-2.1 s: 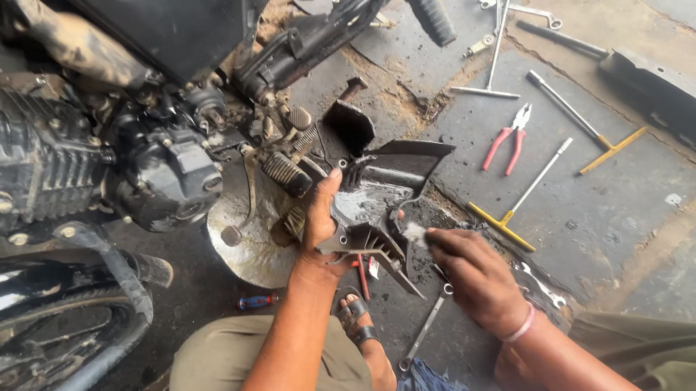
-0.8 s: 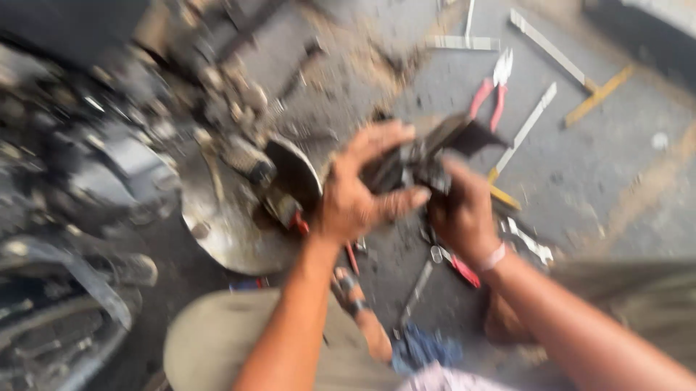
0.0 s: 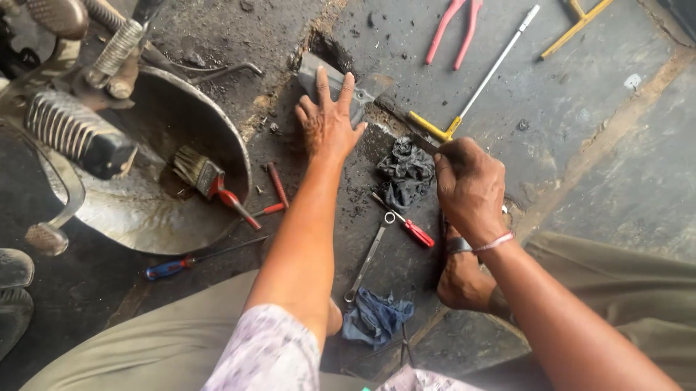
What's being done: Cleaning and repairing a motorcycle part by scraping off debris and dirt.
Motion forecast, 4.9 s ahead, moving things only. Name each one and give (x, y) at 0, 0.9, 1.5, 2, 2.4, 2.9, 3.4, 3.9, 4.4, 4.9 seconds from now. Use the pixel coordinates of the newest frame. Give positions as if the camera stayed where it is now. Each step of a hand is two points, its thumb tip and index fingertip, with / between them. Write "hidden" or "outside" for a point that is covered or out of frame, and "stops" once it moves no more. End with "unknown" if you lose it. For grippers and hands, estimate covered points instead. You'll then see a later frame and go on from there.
grimy motorcycle sprocket cover: (332, 92) (287, 223) (337, 312) (308, 269) (278, 254) (275, 297) (303, 306) (297, 285) (301, 289) (295, 275)
flat metal scraper blade: (426, 144) (469, 142) (451, 219) (373, 259) (387, 240) (369, 255) (349, 263) (373, 241) (362, 250) (350, 246)
left hand: (365, 136)/(350, 75) (150, 228)/(309, 178) (185, 273)/(292, 311) (131, 346)/(264, 193) (259, 305)/(255, 160) (263, 366)/(272, 181) (284, 371)/(311, 194) (269, 338)/(289, 169) (278, 353)/(296, 175) (288, 334)/(297, 171)
right hand: (439, 156)/(445, 153) (491, 163)/(488, 148) (478, 245)/(464, 228) (391, 275)/(386, 265) (411, 265)/(408, 240) (395, 274)/(389, 240) (365, 297)/(362, 273) (395, 267)/(392, 245) (379, 274)/(379, 249) (365, 268)/(365, 246)

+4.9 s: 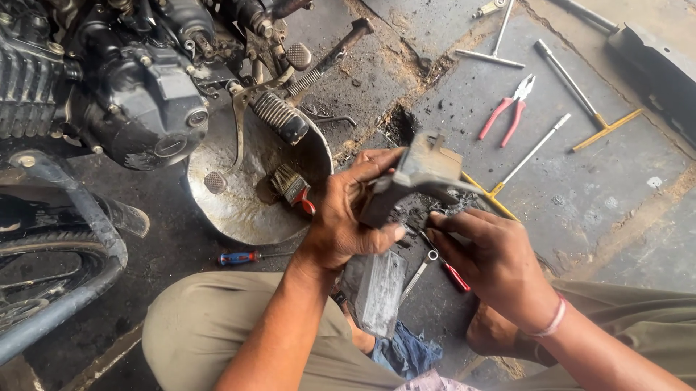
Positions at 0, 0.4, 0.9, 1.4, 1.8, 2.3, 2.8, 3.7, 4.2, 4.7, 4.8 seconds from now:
grimy motorcycle sprocket cover: (400, 212) (398, 209) (398, 219) (394, 222) (393, 224) (398, 237) (378, 240) (386, 244) (379, 223) (386, 237) (387, 239)
flat metal scraper blade: (424, 220) (419, 222) (419, 225) (415, 222) (408, 224) (418, 231) (451, 225) (444, 245) (429, 215) (447, 229) (448, 230)
left hand: (396, 239)/(408, 154) (389, 233)/(399, 159) (386, 222)/(400, 175) (393, 222)/(400, 184) (392, 230)/(406, 189) (394, 238)/(407, 184) (360, 226)/(380, 174) (361, 241)/(371, 177) (364, 215)/(371, 171) (362, 231)/(361, 182) (365, 237)/(366, 182)
right hand: (434, 236)/(435, 223) (429, 236)/(429, 220) (431, 242)/(433, 229) (425, 236)/(434, 227) (418, 246)/(427, 235) (428, 249)/(447, 250) (477, 242)/(472, 221) (477, 272)/(463, 245) (458, 231)/(446, 210) (475, 256)/(465, 232) (478, 266)/(463, 238)

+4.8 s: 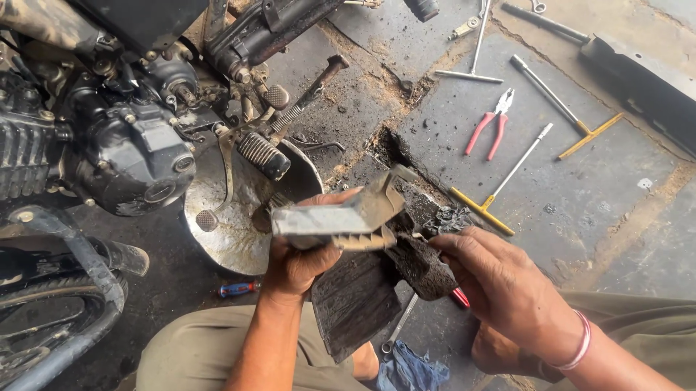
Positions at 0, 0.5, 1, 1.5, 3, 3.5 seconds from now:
grimy motorcycle sprocket cover: (361, 250) (369, 249) (373, 240) (381, 237) (369, 232) (376, 227)
flat metal scraper blade: (419, 237) (414, 232) hidden hidden (411, 216) (396, 211)
left hand: (338, 250)/(339, 197) (355, 241)/(360, 199) (354, 224)/(354, 218) (364, 223)/(371, 207) (349, 217)/(344, 215) (359, 207)/(358, 190)
right hand: (451, 269)/(433, 243) (450, 256)/(426, 227) (428, 217)/(414, 202) (431, 217)/(420, 204) (428, 222)/(421, 208) (424, 221)/(404, 206)

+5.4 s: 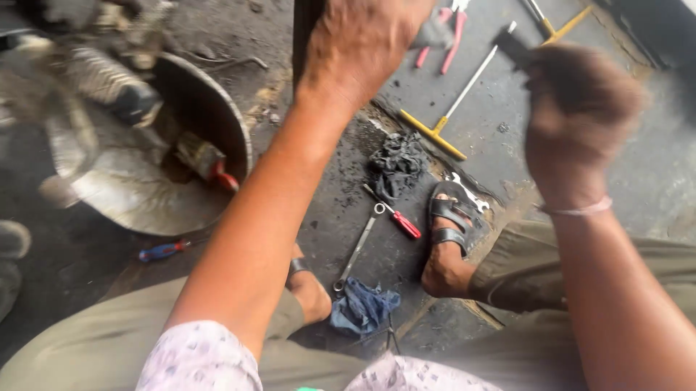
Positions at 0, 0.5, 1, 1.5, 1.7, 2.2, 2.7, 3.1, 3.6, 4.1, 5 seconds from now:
grimy motorcycle sprocket cover: (315, 27) (357, 70) (394, 29) (239, 215) (236, 199) (201, 229) (82, 171) (124, 107) (136, 89) (158, 90) (180, 101)
flat metal scraper blade: (513, 48) (529, 85) (504, 66) (427, 114) (423, 169) (412, 211) (370, 182) (350, 132) (271, 115) (271, 110) (270, 125)
left hand: (390, 6)/(414, 6) (332, 92)/(348, 17) (365, 61)/outside (229, 238)/(225, 92) (231, 239)/(235, 128) (220, 263)/(175, 106) (24, 159)/outside (100, 86)/(56, 57) (102, 68)/(35, 50) (121, 64)/(73, 51) (124, 73)/(134, 64)
right hand: (539, 71)/(538, 57) (550, 103)/(547, 98) (524, 85)/(524, 79) (463, 136)/(454, 107) (443, 196)/(436, 167) (456, 224)/(453, 210) (403, 194)/(402, 177) (374, 151)/(358, 134) (290, 139)/(286, 122) (286, 138)/(281, 117) (284, 139)/(284, 128)

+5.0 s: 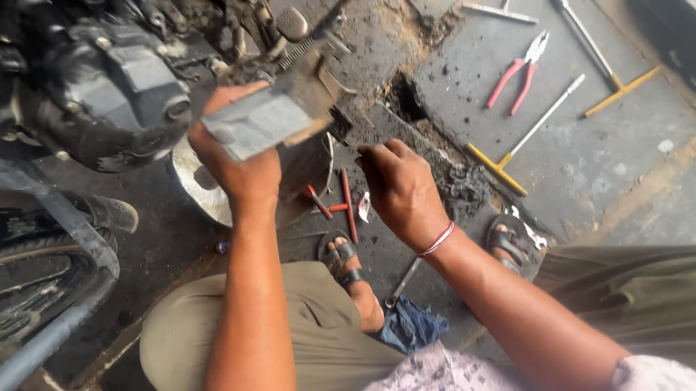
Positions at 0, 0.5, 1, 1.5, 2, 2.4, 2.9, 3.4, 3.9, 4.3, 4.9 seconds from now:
grimy motorcycle sprocket cover: (288, 119) (281, 118) (277, 105) (272, 109) (276, 106) (286, 106) (286, 111) (278, 104) (307, 116) (287, 107) (287, 106)
flat metal scraper blade: (353, 147) (346, 133) (342, 119) (353, 138) (364, 136) (366, 138) (343, 111) (373, 120) (362, 124) (348, 106) (367, 139)
left hand: (253, 93)/(261, 87) (254, 99)/(241, 90) (249, 100)/(205, 86) (242, 102)/(204, 86) (248, 98)/(203, 83) (264, 97)/(229, 76) (269, 97)/(232, 79) (261, 104)/(207, 85) (261, 98)/(234, 83) (263, 99)/(223, 81) (259, 102)/(211, 79)
right hand: (364, 160)/(365, 150) (373, 151)/(355, 131) (363, 145)/(348, 123) (380, 156)/(359, 134) (380, 151)/(372, 135) (379, 152)/(375, 139) (357, 140)/(355, 128) (393, 146)/(391, 133) (379, 136)/(375, 128) (366, 124)/(357, 112) (379, 146)/(364, 125)

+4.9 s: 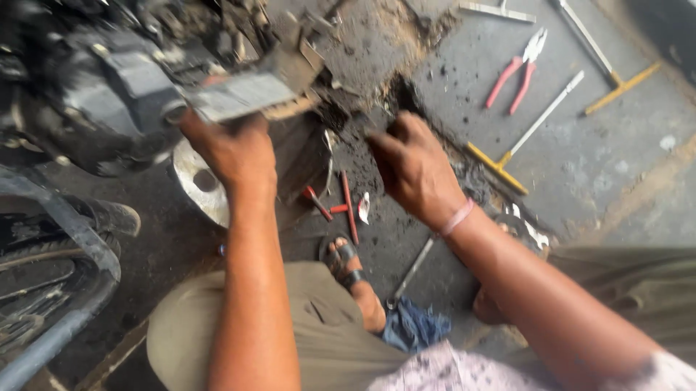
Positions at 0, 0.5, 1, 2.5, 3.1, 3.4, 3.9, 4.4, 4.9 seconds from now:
grimy motorcycle sprocket cover: (283, 106) (281, 110) (270, 102) (274, 98) (283, 93) (281, 91) (285, 93) (281, 92) (290, 103)
flat metal scraper blade: (361, 135) (344, 128) (356, 121) (357, 108) (350, 115) (354, 121) (363, 133) (362, 124) (344, 125)
left hand: (255, 103)/(208, 83) (258, 101)/(224, 81) (256, 92)/(198, 84) (256, 85)/(202, 75) (264, 86)/(206, 73) (260, 84)/(206, 77) (264, 88)/(210, 78) (261, 91)/(202, 75) (269, 89)/(240, 77)
right hand: (373, 140)/(358, 121) (353, 136)/(349, 125) (377, 126)/(378, 120) (388, 129)/(378, 103) (381, 126)/(366, 102) (413, 110)/(391, 89) (384, 142)/(371, 126) (389, 145)/(373, 131) (372, 138)/(351, 120)

